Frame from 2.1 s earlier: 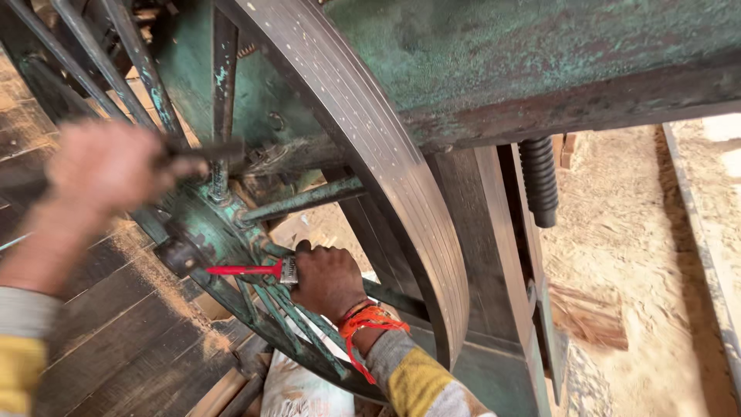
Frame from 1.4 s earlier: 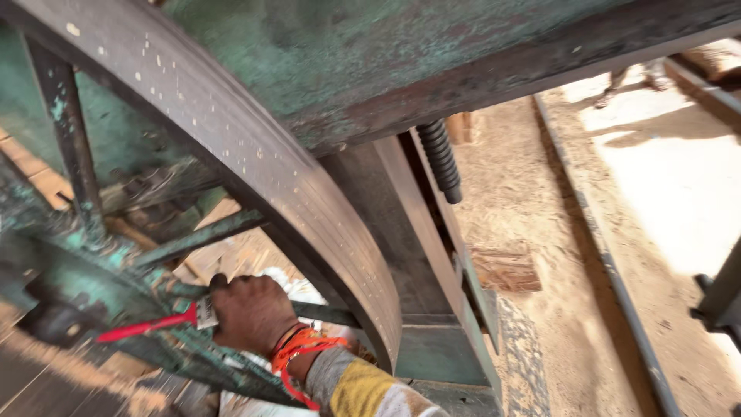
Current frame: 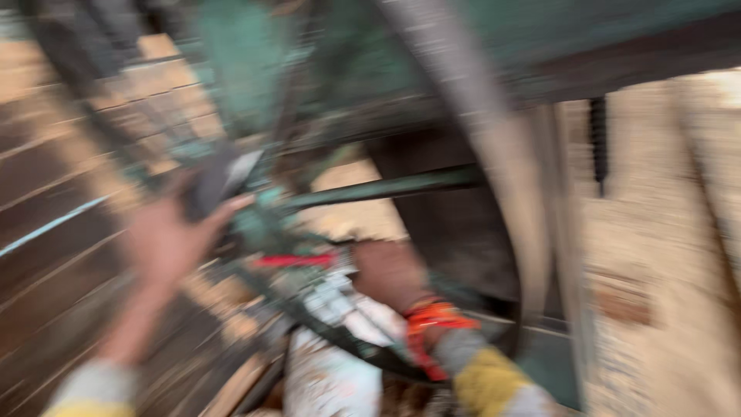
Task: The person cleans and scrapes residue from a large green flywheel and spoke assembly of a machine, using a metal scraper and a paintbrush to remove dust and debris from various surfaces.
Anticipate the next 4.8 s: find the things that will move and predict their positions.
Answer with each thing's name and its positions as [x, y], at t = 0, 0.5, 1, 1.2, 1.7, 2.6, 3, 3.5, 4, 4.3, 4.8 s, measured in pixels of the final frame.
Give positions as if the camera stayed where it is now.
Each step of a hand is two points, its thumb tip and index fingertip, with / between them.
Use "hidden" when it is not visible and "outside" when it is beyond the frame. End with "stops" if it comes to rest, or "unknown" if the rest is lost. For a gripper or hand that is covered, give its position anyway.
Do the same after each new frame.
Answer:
red-handled paintbrush: [322, 259] [353, 256] [352, 258] [353, 260] [360, 263] [361, 264] [362, 265] [361, 265] [359, 267] [363, 270] [365, 271]
flat metal scraper blade: [203, 197] [209, 200] [209, 142] [224, 112] [268, 78] [263, 148] [260, 149] [184, 146] [170, 98] [170, 113] [222, 172]
large green spoked flywheel: [249, 214] [249, 214] [249, 214] [249, 214] [249, 214] [249, 214] [249, 214] [249, 214] [249, 214] [270, 199] [265, 213]
left hand: [245, 204]/[196, 172] [252, 194]/[205, 151] [213, 127]/[199, 87] [229, 50]/[190, 35] [242, 20]/[248, 59] [256, 81]/[252, 121] [265, 87]/[241, 117] [209, 115]/[210, 114] [235, 124]/[231, 121] [233, 85]/[232, 52] [234, 128]/[235, 123]
right hand: [353, 280]/[364, 265] [385, 274]/[390, 238] [382, 274]/[390, 234] [386, 271]/[391, 237] [395, 278]/[400, 252] [392, 279]/[398, 250] [392, 284]/[400, 253] [391, 283]/[403, 258] [387, 283]/[397, 244] stops

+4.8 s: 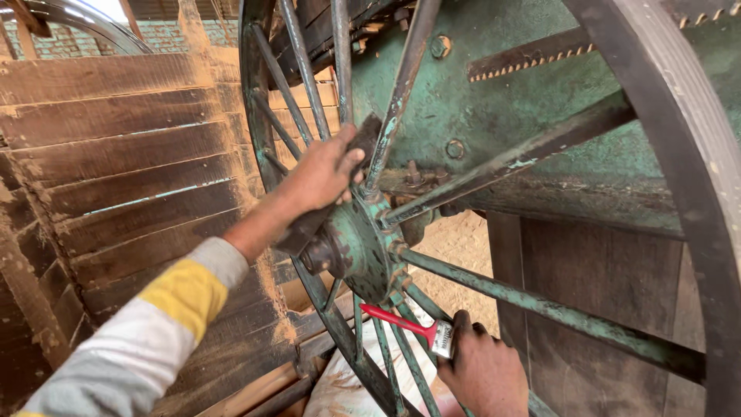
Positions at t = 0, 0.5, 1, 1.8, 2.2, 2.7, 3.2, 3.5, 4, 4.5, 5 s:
red-handled paintbrush: [423, 331] [425, 339] [389, 311] [513, 149] [527, 195] [541, 284] [460, 292] [526, 163] [539, 169] [548, 209] [569, 242]
flat metal scraper blade: [330, 191] [331, 167] [332, 146] [312, 109] [322, 161] [328, 154] [342, 169] [368, 82] [366, 163] [395, 169] [384, 179]
large green spoked flywheel: [357, 243] [346, 245] [344, 229] [353, 240] [358, 240] [358, 239] [362, 239] [346, 243] [359, 256] [372, 253] [370, 254]
left hand: [355, 158]/[356, 153] [334, 95]/[335, 80] [338, 125]/[338, 118] [343, 95]/[324, 93] [351, 154]/[337, 145] [359, 148]/[343, 145] [382, 162]/[359, 157] [396, 78]/[372, 74] [397, 124]/[384, 139] [408, 95]/[401, 100] [432, 114]/[403, 117]
right hand: [446, 358]/[465, 314] [446, 369]/[463, 323] [412, 305]/[427, 282] [432, 158]/[446, 166] [449, 195]/[463, 203] [466, 257]/[480, 266] [428, 306]/[435, 315] [452, 168]/[487, 119] [453, 176]/[473, 134] [465, 201]/[485, 160] [483, 230]/[501, 191]

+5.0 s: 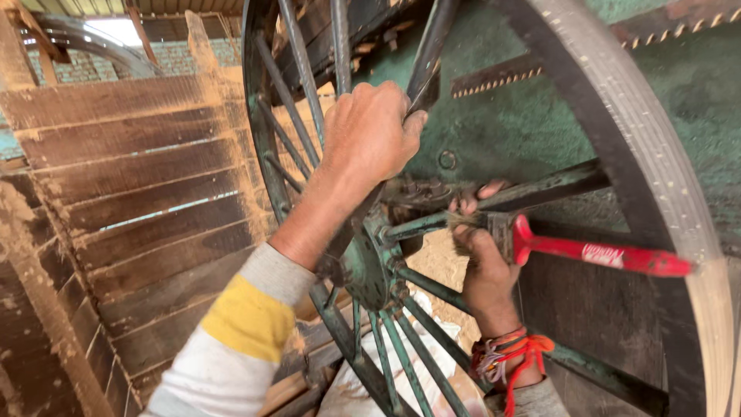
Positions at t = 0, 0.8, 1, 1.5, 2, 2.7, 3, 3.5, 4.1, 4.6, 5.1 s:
red-handled paintbrush: [550, 244] [541, 287] [548, 310] [558, 368] [437, 310] [522, 233] [530, 224] [540, 224] [534, 227] [535, 234] [519, 254]
flat metal scraper blade: [373, 185] [303, 253] [313, 253] [344, 244] [338, 234] [356, 123] [348, 167] [341, 112] [365, 115] [365, 178] [356, 264]
large green spoked flywheel: [364, 259] [342, 246] [342, 250] [344, 252] [342, 247] [352, 252] [360, 256] [362, 242] [363, 243] [381, 248] [363, 248]
left hand: [417, 122]/[390, 125] [311, 216]/[308, 226] [316, 220]/[325, 222] [347, 210]/[340, 215] [346, 212]/[340, 198] [377, 103]/[383, 85] [379, 152]/[377, 138] [378, 101]/[355, 101] [412, 105]/[385, 106] [398, 147]/[377, 158] [373, 228]/[354, 239]
right hand: [466, 234]/[484, 195] [470, 274]/[492, 242] [475, 293]/[497, 261] [486, 336]/[508, 303] [422, 283]/[442, 240] [445, 236]/[451, 197] [450, 229]/[453, 196] [457, 234]/[461, 196] [456, 237]/[460, 198] [460, 237]/[465, 196] [448, 258]/[453, 211]

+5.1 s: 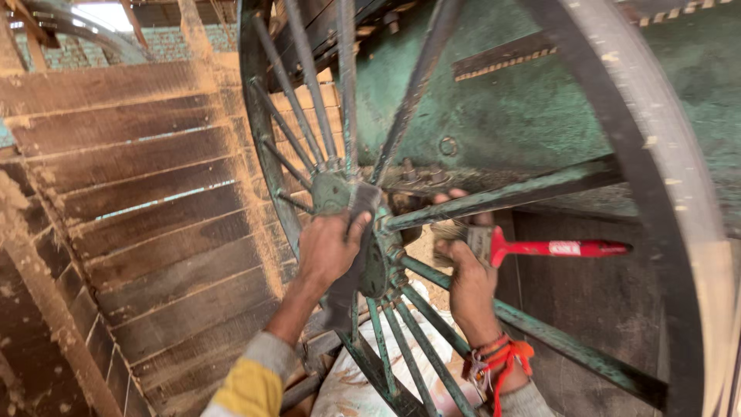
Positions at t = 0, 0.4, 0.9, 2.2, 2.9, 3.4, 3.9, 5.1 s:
red-handled paintbrush: [515, 248] [365, 187] [323, 189] hidden hidden hidden hidden hidden
flat metal scraper blade: [352, 255] [372, 288] [360, 253] [367, 200] [365, 221] [363, 223] [383, 101] [385, 218]
large green spoked flywheel: [361, 241] [327, 232] [327, 232] [339, 230] [336, 233] [330, 233] [339, 240] [340, 241]
left hand: [369, 219]/[350, 230] [363, 232]/[383, 229] [337, 187]/[352, 192] [350, 210]/[366, 169] [350, 211]/[362, 172] [349, 210]/[361, 172] [352, 209]/[364, 168] [360, 219]/[368, 171]
right hand: [445, 251]/[451, 205] [375, 276]/[377, 266] [338, 298]/[358, 262] [350, 210]/[403, 172] [350, 221]/[368, 196] [350, 234]/[380, 201] [337, 146]/[428, 85] [372, 233]/[401, 183]

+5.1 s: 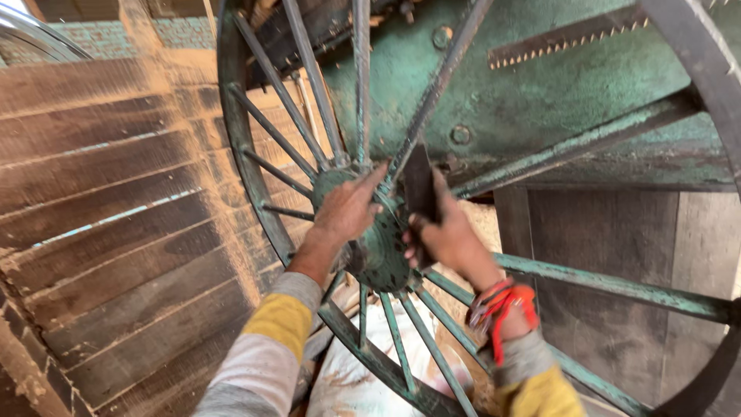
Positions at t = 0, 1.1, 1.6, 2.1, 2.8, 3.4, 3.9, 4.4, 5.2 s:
red-handled paintbrush: hidden hidden hidden [342, 175] [343, 176] [348, 172] [356, 171] [353, 169] [340, 174]
flat metal scraper blade: [421, 203] [352, 133] [353, 156] [364, 191] [360, 168] [366, 81] [368, 92] [362, 79] [364, 121]
left hand: [383, 209]/[385, 160] [356, 193]/[346, 162] [355, 197]/[343, 165] [357, 198]/[344, 154] [350, 196]/[344, 153] [366, 208]/[345, 151] [371, 209]/[351, 155] [372, 208]/[346, 151] [367, 205]/[341, 153]
right hand: [412, 220]/[431, 166] [346, 109]/[364, 72] [338, 150]/[370, 126] [354, 223]/[366, 178] [348, 214]/[363, 164] [356, 123]/[369, 65] [358, 131]/[368, 72] [352, 117]/[360, 55] [350, 148]/[365, 103]

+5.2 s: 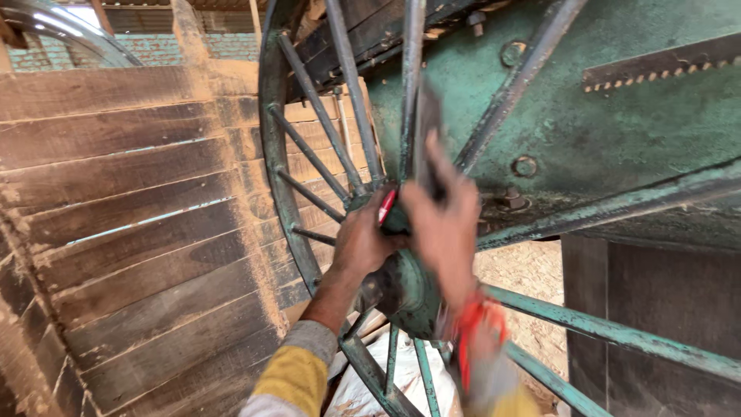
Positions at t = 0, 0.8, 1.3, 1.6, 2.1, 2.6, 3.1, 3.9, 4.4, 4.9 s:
flat metal scraper blade: [427, 151] [407, 184] [402, 247] [403, 242] [400, 238] [404, 238] [418, 238] [433, 180] [434, 212] [427, 249]
left hand: [414, 246]/[389, 182] [392, 223]/[391, 198] [399, 236]/[384, 184] [396, 228]/[387, 183] [380, 214]/[385, 186] [377, 225]/[381, 189] [415, 245]/[396, 178] [382, 216]/[383, 195] [407, 241]/[386, 185] [409, 250]/[383, 186]
right hand: [407, 182]/[431, 130] [399, 191]/[419, 142] [386, 298]/[403, 242] [379, 296]/[403, 237] [371, 289]/[398, 227] [387, 298]/[405, 243] [409, 254]/[420, 196] [435, 190]/[427, 135] [440, 220]/[429, 177] [442, 319]/[433, 242]

